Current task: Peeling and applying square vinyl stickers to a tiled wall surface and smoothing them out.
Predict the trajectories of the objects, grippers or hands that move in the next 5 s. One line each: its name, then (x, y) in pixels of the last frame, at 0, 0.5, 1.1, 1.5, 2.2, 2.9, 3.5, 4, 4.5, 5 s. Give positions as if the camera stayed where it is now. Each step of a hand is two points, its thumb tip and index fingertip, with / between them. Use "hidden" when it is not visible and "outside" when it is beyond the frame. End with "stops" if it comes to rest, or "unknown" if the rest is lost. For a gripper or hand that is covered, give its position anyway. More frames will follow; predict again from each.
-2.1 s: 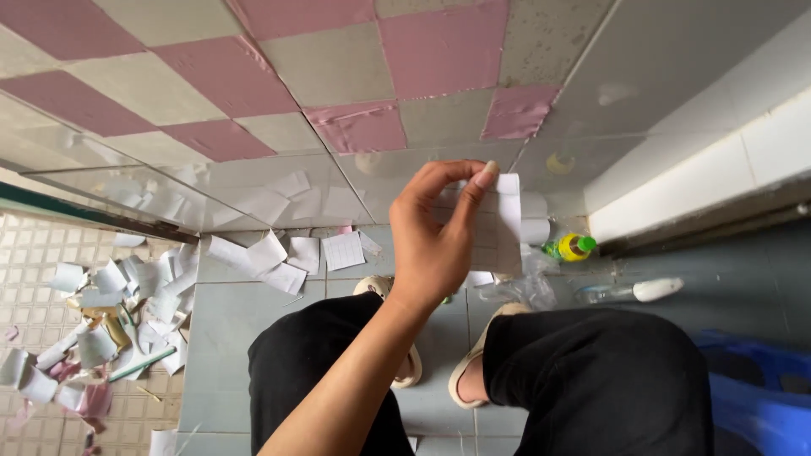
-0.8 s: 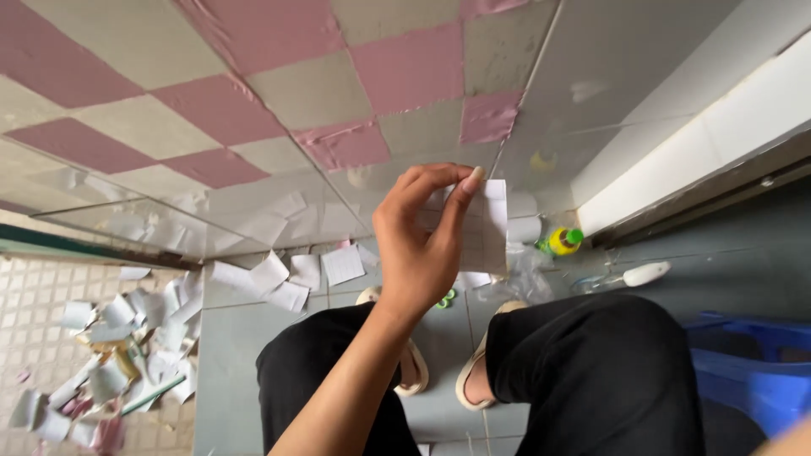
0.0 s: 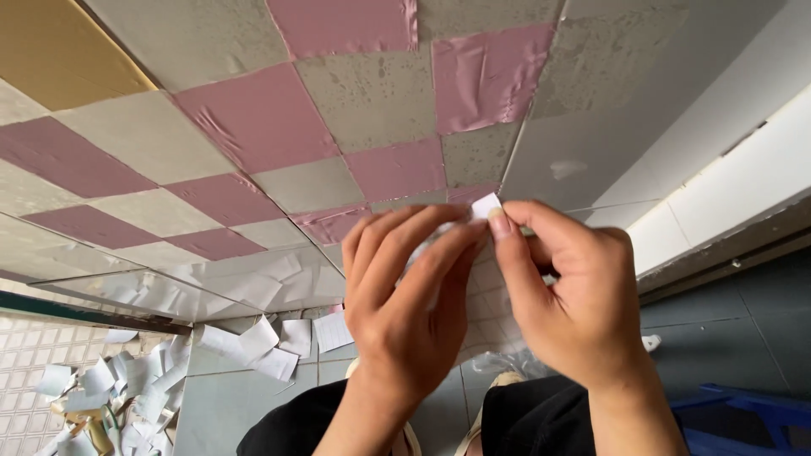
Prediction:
translucent square vinyl sticker: (484, 285) (474, 305) (470, 315) (468, 318) (464, 315) (464, 314) (467, 315) stops
white grid-lined backing paper: (484, 294) (474, 314) (470, 321) (468, 323) (464, 321) (465, 320) (467, 321) stops
left hand: (466, 235)/(478, 230) (457, 265)/(470, 250) (449, 280)/(468, 254) (441, 280)/(471, 256) (442, 272)/(465, 252) (439, 277)/(465, 247) (452, 270)/(468, 247) (445, 275)/(471, 255) (448, 278)/(469, 252) (459, 267)/(468, 250)
right hand: (496, 223)/(490, 244) (498, 260)/(479, 272) (493, 260)/(474, 265) (495, 259)/(471, 267) (489, 258)/(469, 262) (488, 257)/(472, 263) (490, 255)/(487, 281) (494, 256)/(490, 284) (495, 259)/(493, 289) (495, 258)/(486, 271)

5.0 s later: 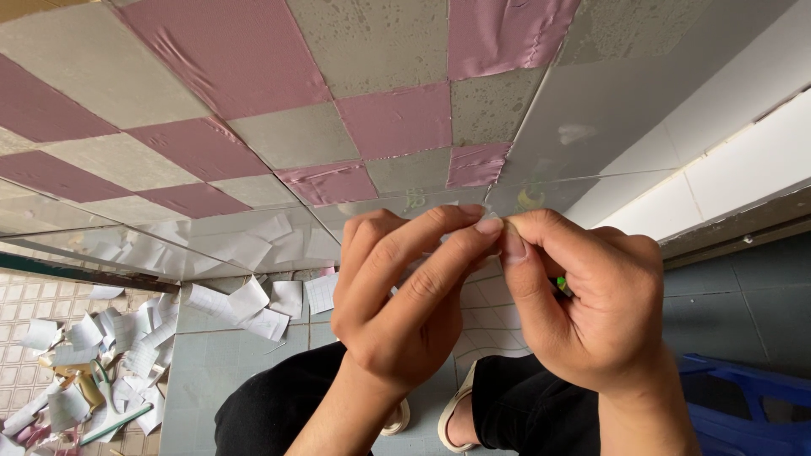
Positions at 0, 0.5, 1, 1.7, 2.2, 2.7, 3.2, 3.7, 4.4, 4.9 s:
translucent square vinyl sticker: (487, 308) (471, 310) (466, 321) (456, 309) (492, 284) (592, 198) (695, 181) (730, 166) outside outside
white grid-lined backing paper: (487, 312) (471, 314) (466, 327) (455, 329) (489, 305) (570, 235) (495, 308) hidden hidden hidden
left hand: (476, 248)/(487, 227) (466, 231)/(465, 231) (460, 224)/(452, 230) (470, 229)/(467, 240) (488, 237)/(473, 245) (535, 261)/(516, 262) (445, 322)/(441, 314) (534, 272)/(513, 222) unknown
right hand: (515, 237)/(501, 250) (495, 246)/(482, 253) (495, 238)/(439, 246) (481, 223)/(479, 272) (499, 213)/(508, 264) (655, 145)/(643, 198) (799, 126)/(776, 171) outside outside outside

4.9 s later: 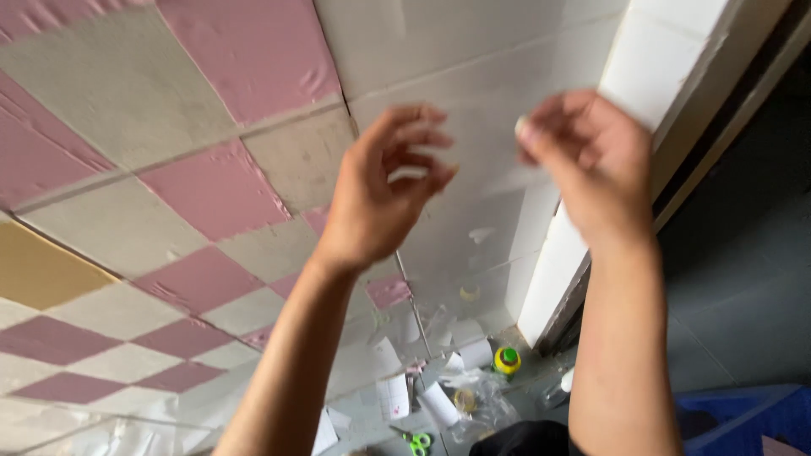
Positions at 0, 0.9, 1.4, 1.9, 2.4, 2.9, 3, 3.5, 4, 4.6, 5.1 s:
translucent square vinyl sticker: (488, 146) (505, 108) (507, 120) (476, 147) (508, 128) (495, 106) (493, 107) (490, 114) (491, 114) (495, 111) (498, 108)
left hand: (450, 171)/(439, 124) (448, 343)/(448, 334) (445, 355)/(443, 337) (441, 350)/(441, 337) (446, 311)/(446, 298) (444, 320)/(444, 305) (443, 321)/(441, 306) (443, 323)/(441, 307) stops
right hand: (521, 127)/(535, 118) (520, 86)/(545, 87) (528, 111)/(547, 115) (497, 165)/(512, 169) (516, 128)/(553, 103) (478, 129)/(535, 83) (476, 131)/(535, 90) (472, 138)/(529, 97) (470, 132)/(525, 105) stops

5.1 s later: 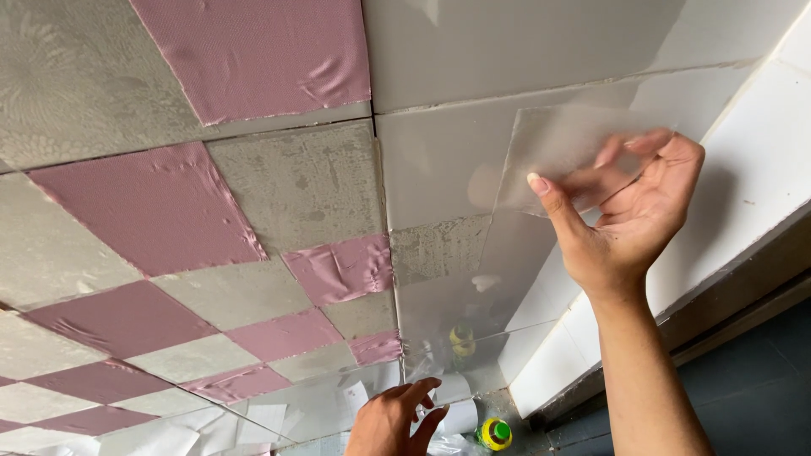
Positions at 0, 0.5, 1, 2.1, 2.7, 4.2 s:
translucent square vinyl sticker: (578, 158) (577, 155) (580, 153) (579, 154) (577, 156) (594, 153)
left hand: (443, 410)/(441, 385) (445, 410)/(441, 385) (444, 411)/(440, 384) (441, 412)/(435, 384) (440, 409)/(433, 383) (481, 234)/(556, 175)
right hand: (536, 180)/(629, 155) (536, 175)/(633, 151) (535, 176)/(632, 148) (531, 177)/(637, 147) (529, 178)/(630, 148) (473, 260)/(532, 143)

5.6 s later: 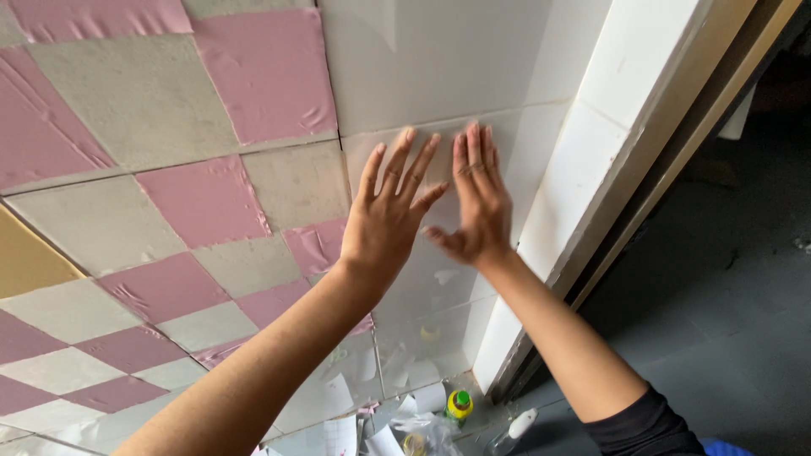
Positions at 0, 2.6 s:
left hand: (421, 231)/(448, 178) (450, 389)/(437, 397)
right hand: (417, 237)/(446, 146) (479, 151)/(499, 144)

